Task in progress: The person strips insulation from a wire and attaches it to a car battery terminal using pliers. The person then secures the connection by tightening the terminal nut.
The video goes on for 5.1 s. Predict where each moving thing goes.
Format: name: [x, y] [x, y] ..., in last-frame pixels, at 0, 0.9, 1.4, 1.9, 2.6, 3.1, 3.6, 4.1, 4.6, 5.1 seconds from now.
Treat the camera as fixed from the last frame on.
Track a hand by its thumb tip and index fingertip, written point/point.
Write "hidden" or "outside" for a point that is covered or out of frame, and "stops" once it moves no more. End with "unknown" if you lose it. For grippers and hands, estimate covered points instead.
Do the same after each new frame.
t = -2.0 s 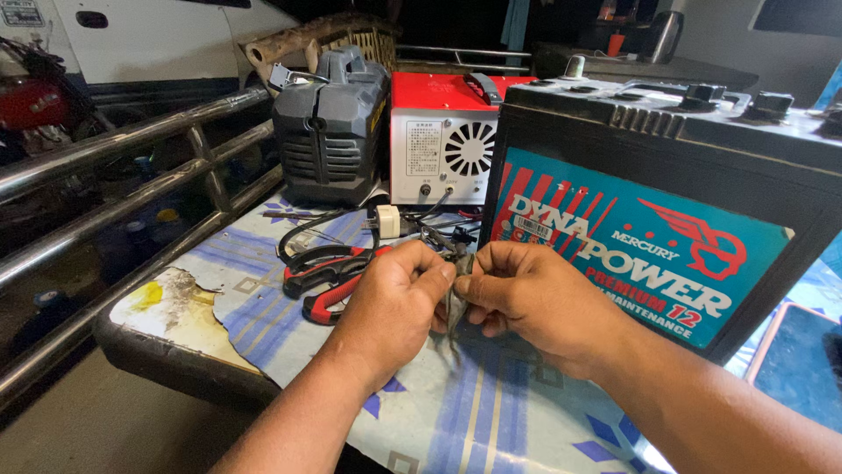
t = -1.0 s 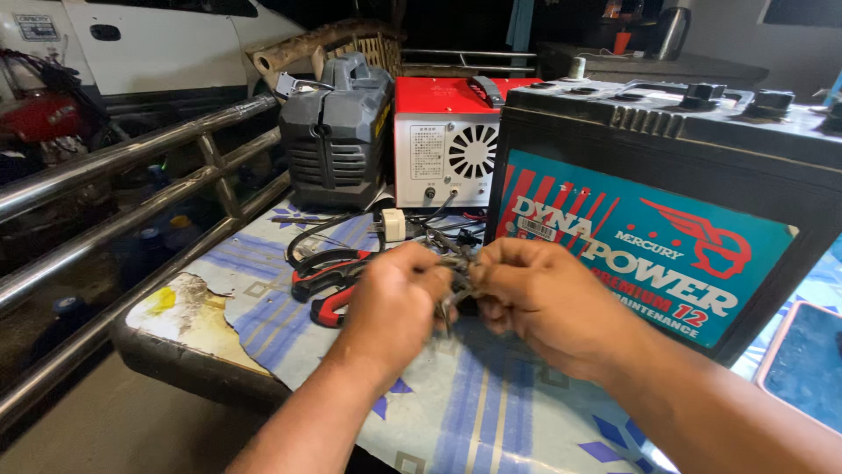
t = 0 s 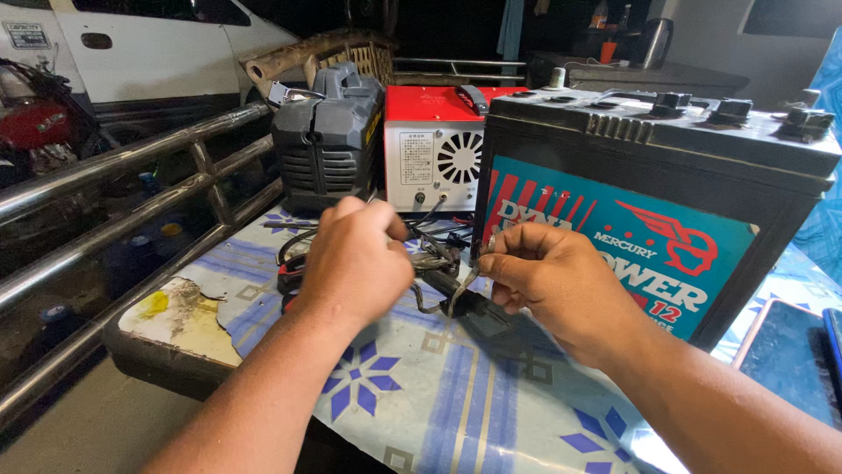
tangled bundle of gray strips: [428, 263] [443, 251] stops
short gray strip: [467, 280] [435, 307] [459, 254] [466, 261] [467, 267] [466, 267] [457, 263] [461, 262] [474, 258] [466, 295]
left hand: [389, 243]/[396, 234] [422, 274]/[427, 284] [454, 267]/[456, 284] [462, 268]/[463, 289] [463, 274]/[459, 292] [462, 276]/[459, 295] [455, 272]/[457, 289] [456, 277]/[462, 287] [460, 280]/[460, 294] [461, 284]/[461, 297]
right hand: [482, 260]/[486, 267] [455, 320]/[456, 288] [482, 253]/[472, 252] [484, 264]/[475, 251] [489, 247]/[477, 257] [482, 246]/[476, 253] [472, 268]/[466, 256] [479, 259]/[471, 253] [498, 251]/[487, 241] [475, 316]/[464, 308]

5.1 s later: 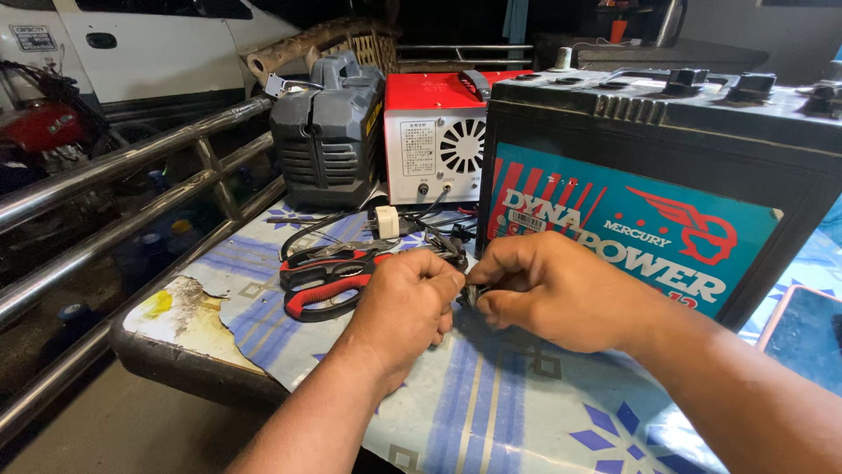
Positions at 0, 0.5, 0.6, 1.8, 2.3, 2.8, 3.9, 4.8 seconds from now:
black battery vent cap: [471, 294] [470, 281] [471, 280] [464, 269] [465, 268] [468, 267] [463, 272] [460, 270]
short gray strip: [468, 286] [467, 271] [468, 269] [465, 268] [466, 268] [469, 267] [463, 271] [459, 268]
left hand: [463, 275]/[464, 288] [465, 276]/[466, 290] [465, 277]/[468, 290] [455, 270]/[459, 275] [451, 269]/[460, 269] [454, 267]/[462, 266] [450, 269]/[447, 246] [450, 273]/[442, 245]
right hand: [477, 307]/[467, 299] [477, 287]/[473, 275] [474, 285]/[471, 272] [481, 260]/[464, 262] [484, 259]/[469, 261] [488, 259]/[471, 260] [481, 267]/[471, 256] [467, 279]/[456, 274]

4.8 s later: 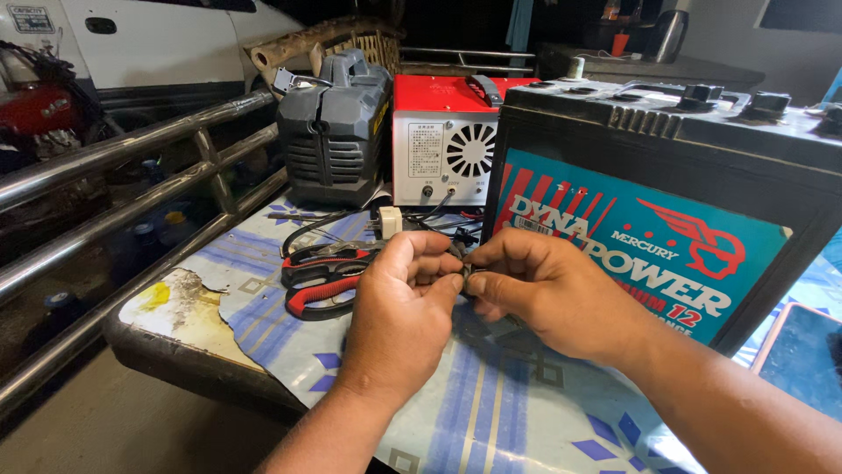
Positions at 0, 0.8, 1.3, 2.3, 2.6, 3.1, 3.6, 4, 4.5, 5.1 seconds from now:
black battery vent cap: [467, 274] [610, 86] [619, 80] [632, 71] [622, 73] [620, 77] [617, 77] [615, 81] [619, 76] [621, 79]
left hand: [458, 276]/[450, 247] [452, 265]/[441, 239] [589, 109]/[577, 65] [569, 51]/[574, 62] [569, 54]/[574, 65] stops
right hand: [474, 283]/[462, 278] [638, 73]/[623, 57] [648, 66]/[652, 50] [633, 71]/[616, 62] [628, 75]/[612, 54] [621, 77]/[611, 64] [628, 73]/[616, 66] [621, 79]/[620, 78] [630, 71]/[619, 61] [630, 69]/[641, 69]

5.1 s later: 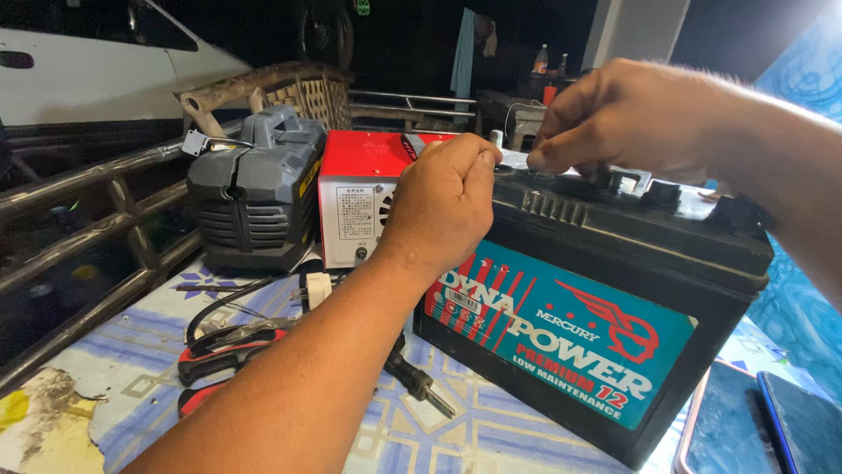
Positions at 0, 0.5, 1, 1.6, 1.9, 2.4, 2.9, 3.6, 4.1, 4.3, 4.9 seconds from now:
left hand: [488, 152]/[497, 163] [509, 178]/[505, 163] [507, 181]/[501, 164] stops
right hand: [550, 165]/[562, 162] [544, 164]/[541, 158] [536, 165]/[553, 154] [564, 162]/[537, 162] [561, 167]/[553, 161] [584, 168]/[587, 161] [561, 167]/[550, 165] [568, 172]/[550, 158] [561, 166]/[549, 160] [560, 164]/[553, 162] [548, 172]/[547, 162]

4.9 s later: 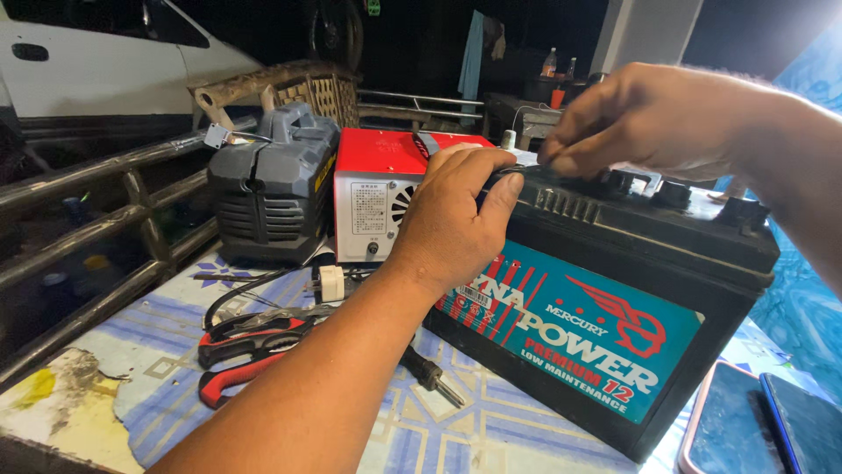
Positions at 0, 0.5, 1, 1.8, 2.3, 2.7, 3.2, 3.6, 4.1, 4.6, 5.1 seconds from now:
left hand: [517, 182]/[511, 162] [518, 181]/[513, 162] [516, 180]/[512, 163] [519, 181]/[513, 159] [517, 183]/[512, 161] [516, 181]/[511, 159] [511, 184]/[509, 162] [514, 184]/[509, 161] [515, 185]/[510, 162] [517, 180]/[507, 161] [550, 158]/[525, 160]
right hand: [559, 171]/[558, 161] [566, 170]/[559, 163] [557, 170]/[563, 157] [567, 164]/[569, 157] [574, 152]/[556, 149] [568, 164]/[569, 152] [572, 151]/[555, 146] [576, 164]/[572, 155] [551, 158]/[575, 151] [568, 164]/[564, 154] [571, 168]/[563, 156]

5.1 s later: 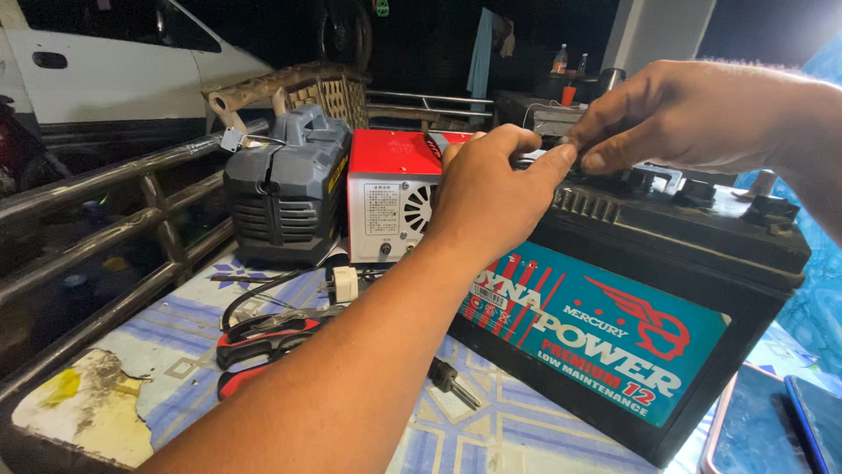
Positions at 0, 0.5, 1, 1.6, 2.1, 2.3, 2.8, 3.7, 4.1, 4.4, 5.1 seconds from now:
black car battery with teal label: [605, 300] [605, 300] [605, 300] [605, 300] [605, 300] [605, 300] [611, 301] [608, 284] [609, 279] [612, 288] [612, 288]
black battery vent cap: [579, 165] [575, 169] [571, 170] [571, 169] [587, 176] [595, 179] stops
left hand: [565, 157]/[539, 159] [545, 157]/[536, 171] [538, 158]/[529, 172] [532, 161]/[527, 173] [525, 214]/[513, 162] [520, 279]/[459, 202] [517, 308]/[467, 246] [536, 294]/[471, 253] [533, 292]/[472, 256] [435, 286]/[420, 264] [362, 341]/[348, 337]
right hand: [586, 167]/[577, 156] [576, 167]/[586, 158] [549, 166]/[539, 150] [564, 162]/[572, 148] [567, 183]/[574, 144] [662, 223]/[727, 126] [620, 330]/[762, 262] [634, 300]/[698, 251] [643, 297]/[725, 236] [591, 294]/[698, 215] [432, 373]/[433, 364]

